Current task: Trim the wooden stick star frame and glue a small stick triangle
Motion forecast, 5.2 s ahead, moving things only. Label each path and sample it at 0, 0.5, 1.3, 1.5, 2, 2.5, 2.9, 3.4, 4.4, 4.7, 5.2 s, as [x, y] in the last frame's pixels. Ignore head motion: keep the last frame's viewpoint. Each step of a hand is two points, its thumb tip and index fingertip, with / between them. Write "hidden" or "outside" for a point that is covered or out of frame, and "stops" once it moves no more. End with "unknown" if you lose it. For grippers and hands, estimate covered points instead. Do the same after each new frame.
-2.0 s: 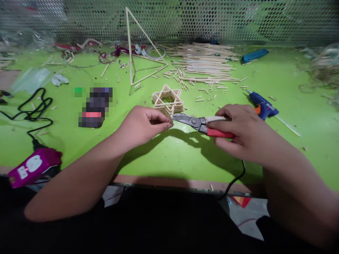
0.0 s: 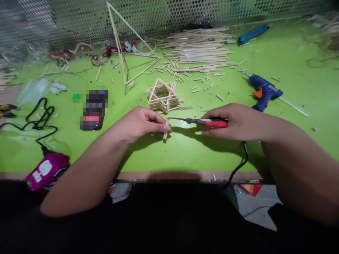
red-handled pruning shears: [200, 122] [200, 121] [201, 119] [200, 118] [200, 118] [198, 119] [196, 114] [198, 115] [197, 117] [197, 118] [202, 107]
short wooden stick: [166, 128] [166, 127] [166, 119] [165, 119] [165, 119] [165, 118] [163, 116] [163, 114] [163, 117] [163, 117] [163, 112]
short wooden stick: [165, 132] [164, 131] [180, 124] stops
left hand: [173, 130]/[168, 129] [173, 129]/[168, 126] [174, 124]/[167, 122] [174, 122]/[167, 122] [174, 121]/[168, 121] [174, 121]/[166, 121] [173, 118]/[166, 119] [170, 114]/[166, 115] [173, 117]/[167, 119] [173, 117]/[168, 119] [170, 115]/[166, 115]
right hand: [204, 133]/[203, 126] [207, 131]/[206, 128] [206, 129]/[206, 127] [204, 129]/[208, 128] [203, 129]/[206, 126] [203, 129]/[204, 126] [203, 126]/[204, 123] [203, 128]/[202, 122] [203, 128]/[203, 127] [204, 127]/[204, 127] [205, 121]/[208, 119]

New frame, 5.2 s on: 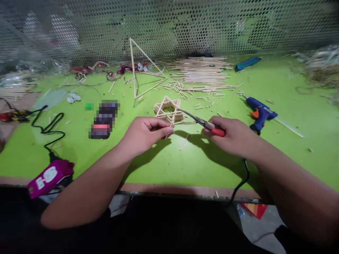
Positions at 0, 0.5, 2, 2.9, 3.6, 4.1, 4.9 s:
red-handled pruning shears: [206, 124] [204, 127] [208, 116] stops
short wooden stick: [170, 127] [171, 125] [186, 144] [189, 138] [188, 137] [146, 104] [145, 112]
short wooden stick: [188, 136] [188, 136] [189, 145] [191, 139] [189, 138] [146, 104] hidden
left hand: [177, 130]/[173, 130] [177, 127]/[174, 127] [189, 147]/[186, 143] [190, 140]/[191, 139] [187, 139]/[188, 140] [151, 109]/[148, 103] [147, 113]/[145, 105]
right hand: [208, 136]/[211, 135] [204, 137]/[207, 132] [192, 145]/[190, 145] [190, 138]/[189, 140] [189, 139]/[189, 142] [199, 132]/[197, 133] [196, 136]/[192, 141]

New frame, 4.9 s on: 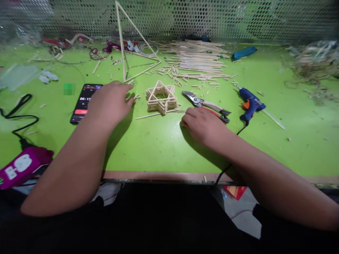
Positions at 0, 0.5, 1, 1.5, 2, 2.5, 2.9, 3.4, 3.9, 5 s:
red-handled pruning shears: [202, 104] [202, 104] [202, 104] [203, 105] [218, 87] [212, 91] [201, 106] [201, 112] [199, 114] [197, 112]
long wooden stick: [156, 114] [156, 114] [154, 115] [161, 135] [176, 126] [161, 118] [159, 114] [160, 110] stops
left hand: [136, 98]/[134, 90] [149, 103]/[146, 107] [150, 114]/[147, 119] [150, 137]/[153, 140] [165, 127]/[167, 127] [171, 117]/[164, 111] [169, 111]/[169, 107] [164, 110]/[167, 108] [167, 112]/[169, 110] [168, 109]/[169, 117]
right hand: [188, 125]/[184, 129] [199, 116]/[200, 108] [216, 106]/[207, 95] [208, 117]/[211, 114] [215, 98]/[227, 109] [203, 108]/[196, 105] [200, 120]/[194, 120] [197, 122]/[199, 112] [194, 121]/[204, 129] [193, 123]/[201, 124]

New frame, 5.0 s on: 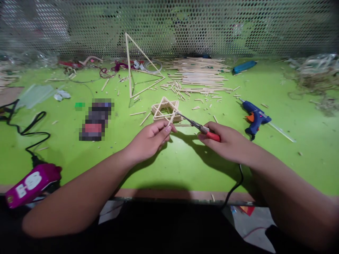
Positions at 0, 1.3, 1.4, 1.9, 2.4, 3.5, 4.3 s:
right hand: [199, 138]/[206, 139] [203, 139]/[208, 138] [202, 139]/[209, 138] [197, 137]/[211, 141] [198, 132]/[213, 141] [198, 136]/[210, 141] [200, 139]/[207, 138]

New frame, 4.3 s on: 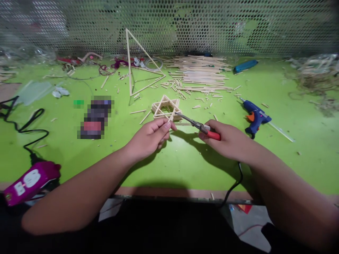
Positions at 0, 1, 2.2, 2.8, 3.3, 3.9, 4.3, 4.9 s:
right hand: [201, 138]/[208, 137] [199, 130]/[211, 138] [200, 135]/[208, 141] [202, 134]/[213, 138] [202, 140]/[209, 140] [198, 139]/[208, 140] [200, 140]/[209, 142] [200, 135]/[211, 141]

